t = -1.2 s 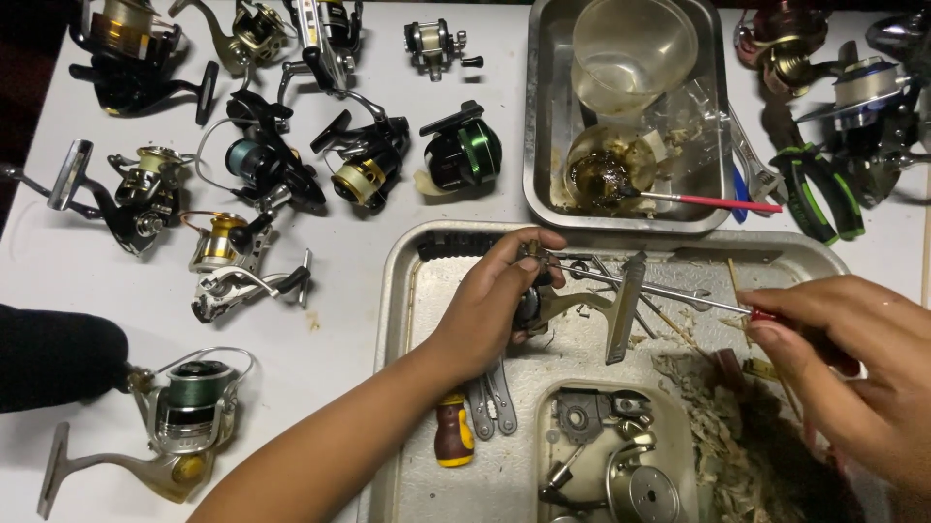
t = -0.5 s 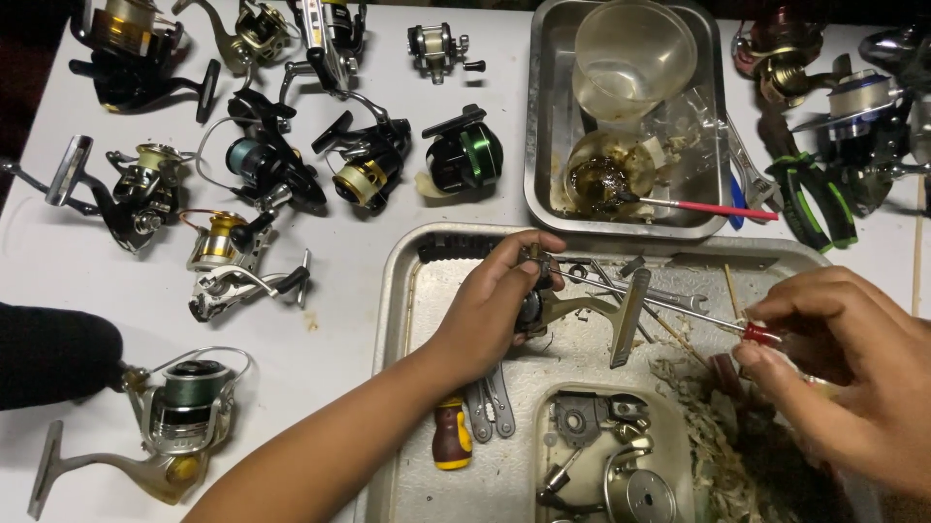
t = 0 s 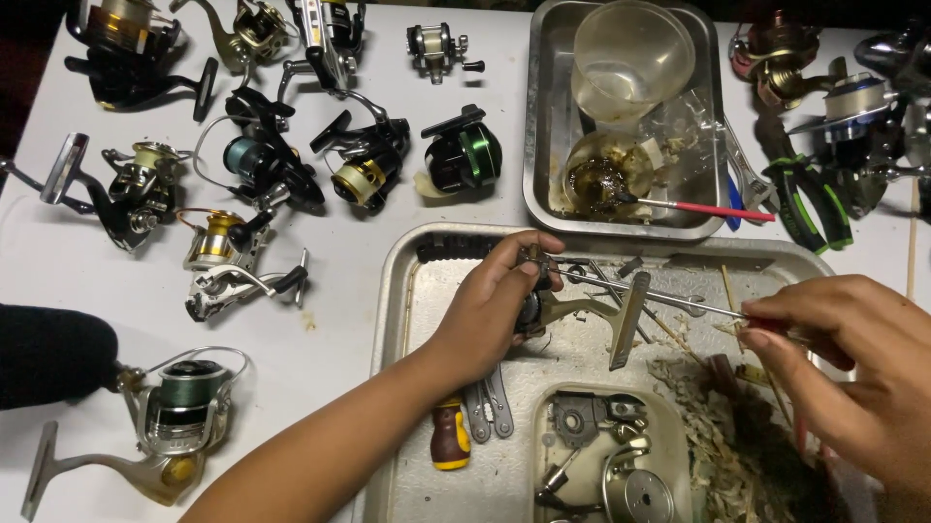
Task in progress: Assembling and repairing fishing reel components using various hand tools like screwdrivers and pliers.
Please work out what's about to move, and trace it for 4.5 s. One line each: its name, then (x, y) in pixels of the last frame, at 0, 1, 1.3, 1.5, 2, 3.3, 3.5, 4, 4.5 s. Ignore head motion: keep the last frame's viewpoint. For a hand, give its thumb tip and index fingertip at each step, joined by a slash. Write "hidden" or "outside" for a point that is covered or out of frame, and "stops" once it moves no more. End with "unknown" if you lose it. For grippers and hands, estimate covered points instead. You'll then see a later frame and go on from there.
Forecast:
fishing reel body with silver foot: (560, 307) (563, 312) (565, 315) (576, 321) (599, 303) (518, 244) stops
long red-handled screwdriver: (706, 308) (704, 317) (708, 314) (681, 310) (687, 301) (648, 298) hidden hidden hidden
left hand: (532, 264)/(559, 251) (537, 268)/(565, 257) (538, 270)/(565, 258) (551, 282)/(573, 265) (587, 267)/(595, 265) (508, 210)/(512, 210) stops
right hand: (748, 352)/(753, 306) (752, 326)/(732, 318) (740, 345)/(723, 305) (723, 342)/(702, 314) (705, 324)/(705, 307) (661, 311)/(663, 298) (617, 304)/(605, 287) (630, 287)/(618, 275) (603, 286)/(609, 290)

